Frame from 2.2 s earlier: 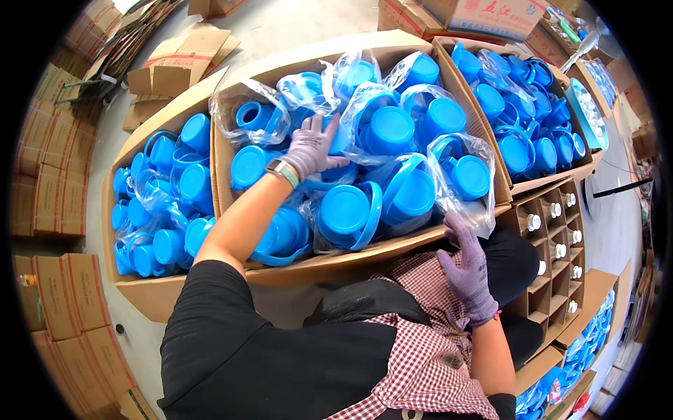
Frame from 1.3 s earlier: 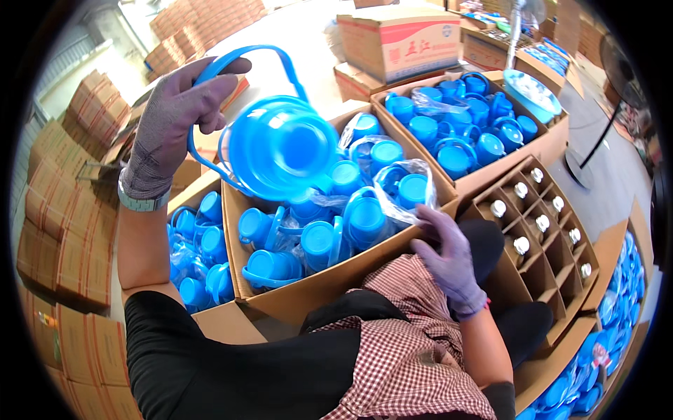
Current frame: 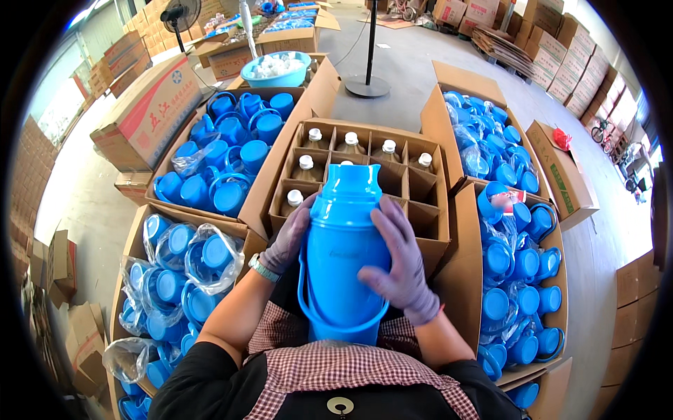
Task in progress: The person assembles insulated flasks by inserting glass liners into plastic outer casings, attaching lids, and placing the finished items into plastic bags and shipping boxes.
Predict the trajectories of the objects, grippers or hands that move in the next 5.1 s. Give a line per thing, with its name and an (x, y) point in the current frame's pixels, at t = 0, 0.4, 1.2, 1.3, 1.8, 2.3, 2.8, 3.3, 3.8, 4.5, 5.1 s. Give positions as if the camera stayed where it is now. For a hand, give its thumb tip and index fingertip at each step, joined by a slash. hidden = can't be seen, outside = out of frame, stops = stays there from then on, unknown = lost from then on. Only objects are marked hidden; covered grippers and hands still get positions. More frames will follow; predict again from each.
blue flask casing with handle: (345, 275) (354, 253) (355, 260) (350, 249) (352, 256) (348, 251) (343, 247) stops
blue flask shoulder with spout: (348, 196) (357, 186) (356, 188) (352, 179) (356, 183) (349, 180) (315, 135) (252, 184) (255, 147) (250, 165) (350, 177)
silver glass liner: (336, 210) (336, 210) (336, 210) (336, 210) (336, 210) (336, 210) (336, 210) (336, 212) (350, 103) (343, 170) (349, 213)
left hand: (307, 211)/(327, 193) (305, 226)/(326, 202) (320, 232)/(322, 212) (308, 195)/(320, 188) (310, 218)/(320, 199) (307, 166)/(331, 162) (298, 133)/(304, 120) (216, 188)/(244, 181) (258, 134)/(281, 126) (242, 149)/(267, 143) (333, 148)/(365, 157)
right hand: (361, 270)/(377, 214) (426, 199)/(398, 199) (406, 200)/(389, 193) (394, 238)/(382, 193) (401, 201)/(389, 190) (375, 226)/(370, 177) (344, 134)/(336, 112) (344, 219)/(337, 203) (361, 7)/outside (324, 112)/(344, 107) (395, 150)/(395, 149)

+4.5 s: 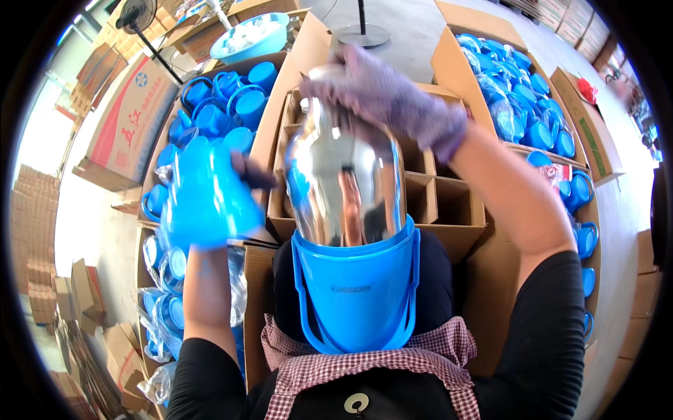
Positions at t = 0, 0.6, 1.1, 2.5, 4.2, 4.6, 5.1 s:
blue flask casing with handle: (355, 292) (355, 292) (359, 294) (373, 347) (392, 350) (374, 377) (311, 289)
blue flask shoulder with spout: (210, 196) (356, 183) (349, 201) (431, 295) (506, 342) outside (163, 225)
silver glass liner: (345, 173) (360, 238) (350, 145) hidden hidden (545, 348) hidden
left hand: (203, 166)/(233, 147) (321, 147)/(376, 141) (329, 172)/(359, 160) (362, 381)/(329, 300) (402, 398)/(396, 319) (357, 416)/(348, 327) (210, 292)/(234, 298)
right hand: (298, 90)/(334, 70) (422, 138)/(421, 133) (339, 198)/(353, 132) (438, 292)/(438, 218) (499, 350)/(516, 283) outside/(493, 394) (418, 373)/(416, 387)

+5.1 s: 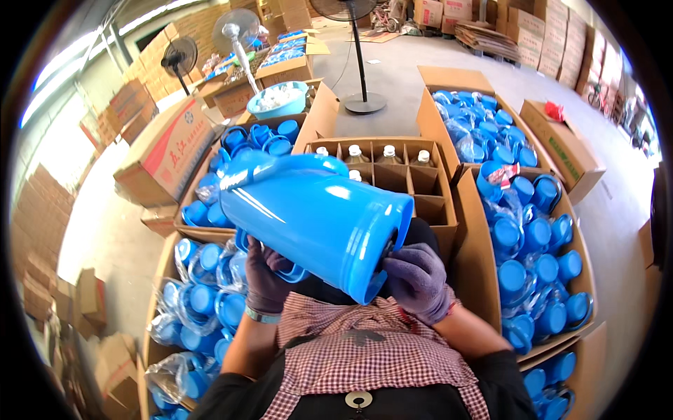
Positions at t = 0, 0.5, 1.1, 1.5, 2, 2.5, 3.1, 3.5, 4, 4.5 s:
blue flask casing with handle: (321, 223) (309, 223) (312, 223) (312, 226) (319, 225) (327, 237) (319, 265) (323, 290) (299, 289) (299, 289)
blue flask shoulder with spout: (238, 181) (219, 174) (234, 187) (234, 174) (242, 175) (261, 160) (412, 270) (367, 334) hidden hidden
clear plastic bag: (170, 376) (170, 376) (170, 376) (170, 376) (170, 376) (170, 376) (170, 376) (170, 376) (171, 356) (159, 328)
black base plug: (391, 248) (383, 245) (373, 241) (376, 242) (382, 242) hidden hidden hidden (255, 279) (255, 279)
left hand: (252, 234)/(269, 236) (241, 235)/(268, 232) (247, 232)/(268, 231) (247, 231)/(269, 237) (255, 235)/(268, 232) (262, 239)/(280, 244) (342, 284)/(364, 254) (342, 314)/(330, 279) (149, 359)/(154, 363) (188, 319)/(187, 324)
right hand: (393, 272)/(387, 260) (381, 239)/(375, 244) (381, 252)/(385, 236) (379, 240)/(377, 245) (382, 254)/(392, 241) (395, 268)/(387, 262) (466, 276)/(463, 258) (408, 232)/(398, 209) (342, 225)/(331, 214) (211, 241)/(207, 229)

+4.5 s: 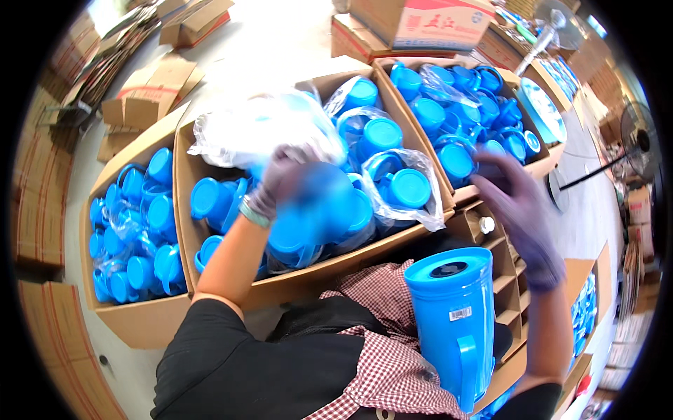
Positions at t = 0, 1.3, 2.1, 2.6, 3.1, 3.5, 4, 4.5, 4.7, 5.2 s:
blue flask casing with handle: (454, 320) (474, 324) (484, 340) (351, 198) (237, 141) (230, 153) (222, 153) stops
blue flask shoulder with spout: hidden (456, 398) (463, 357) (466, 266) (236, 103) (220, 142) (213, 151) stops
silver glass liner: hidden hidden hidden hidden (242, 84) (216, 136) (209, 148) hidden hidden hidden
clear plastic bag: (263, 131) (470, 276) (478, 311) (331, 179) (222, 155) (235, 157) stops
blue flask casing with handle: (263, 133) (263, 133) (263, 133) (263, 133) (263, 133) (263, 133) (265, 132) (306, 59) hidden (502, 407)
blue cup lid: (264, 117) (264, 117) (264, 117) (264, 117) (264, 117) (264, 117) (263, 117) outside hidden outside
clear plastic bag: (263, 128) (263, 128) (263, 128) (263, 128) (263, 128) (263, 128) (271, 121) (280, 16) (602, 390) (488, 352)
left hand: (310, 167)/(303, 169) (431, 344)/(436, 344) (506, 348)/(491, 324) (290, 190)/(321, 163) (238, 145)/(241, 133) (231, 149)/(236, 141) (266, 134)/(263, 114) outside unknown
right hand: (474, 185)/(474, 160) (510, 392)/(516, 391) (437, 415)/outside (429, 366)/(419, 368) (253, 196)/(216, 192) (381, 237)/(358, 216) (437, 283)/(434, 261) (486, 298)/(496, 273) (546, 352)/(565, 293) (498, 386)/(505, 352)

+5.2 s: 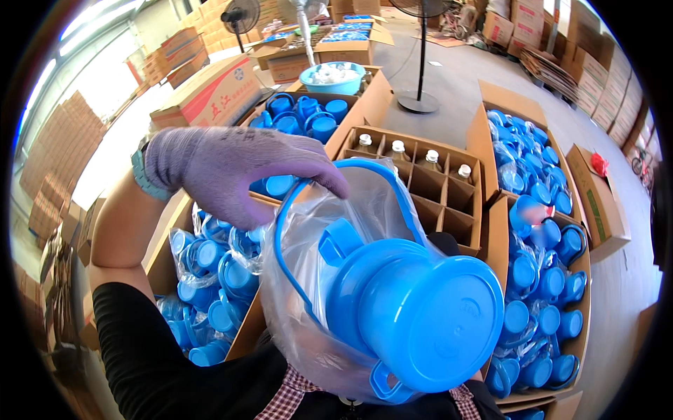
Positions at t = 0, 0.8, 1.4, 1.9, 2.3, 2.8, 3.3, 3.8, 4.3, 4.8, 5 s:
blue flask casing with handle: (352, 289) (378, 249) (386, 256) (379, 245) (391, 249) (382, 247) (382, 250) (388, 254) (385, 231) (382, 244) (387, 241)
blue flask shoulder with spout: (379, 299) (365, 180) (388, 200) (388, 197) (407, 182) (392, 175) (401, 180) (402, 192) (393, 173) (391, 183) (393, 181)
blue cup lid: (436, 320) (353, 135) (391, 162) (391, 155) (334, 96) (151, 306) (167, 268) (184, 278) stops
clear plastic bag: (326, 268) (392, 253) (335, 273) (328, 272) stops
left hand: (273, 218)/(336, 190) (338, 104)/(353, 83) (373, 318)/(393, 320) (372, 175)/(396, 142) (360, 116)/(321, 96) (165, 308)/(144, 306) (180, 259)/(168, 257) (356, 196)/(366, 196) (360, 184)/(371, 173) (350, 184)/(364, 183) (358, 191)/(370, 189)
right hand: (406, 277)/(394, 251) (410, 304)/(406, 299) (424, 205)/(429, 177) (414, 220)/(428, 194) (431, 203)/(442, 189) (411, 203)/(432, 182) (410, 215)/(439, 186) (440, 209)/(434, 208) (438, 201)/(427, 186) (419, 210)/(420, 200) (431, 192)/(418, 197)

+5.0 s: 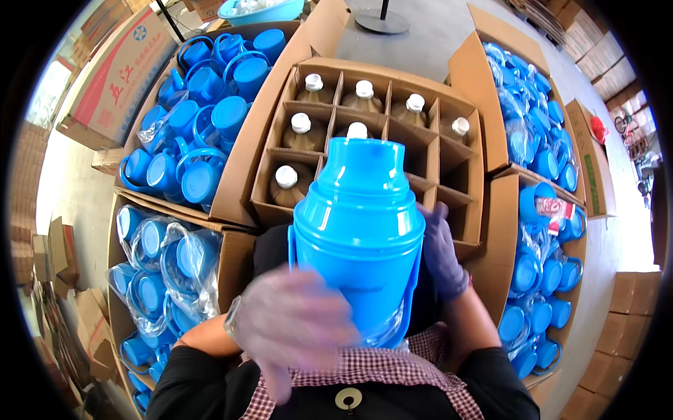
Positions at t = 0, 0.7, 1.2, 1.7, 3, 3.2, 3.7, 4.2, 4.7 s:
blue flask shoulder with spout: (361, 192) (352, 189) (340, 166) (204, 186) (241, 93) (349, 153) (355, 176) (353, 200) (354, 200)
silver glass liner: (287, 186) (287, 186) (286, 188) (284, 189) (356, 208) (357, 237) (357, 237) hidden hidden
left hand: (296, 262)/(319, 217) (278, 219)/(287, 191) (267, 143)/(310, 119) (153, 198)/(186, 165) (195, 77)/(264, 49) (307, 105)/(356, 101) (321, 135)/(362, 128) (316, 157)/(366, 145) (327, 151)/(365, 148)
right hand: (430, 209)/(400, 193) (436, 230)/(404, 178) (421, 153)/(374, 108) (289, 195)/(274, 175) (327, 151)/(355, 121) (380, 210)/(379, 189) (355, 139)/(359, 104) (348, 150)/(354, 103) (338, 189)/(355, 117)

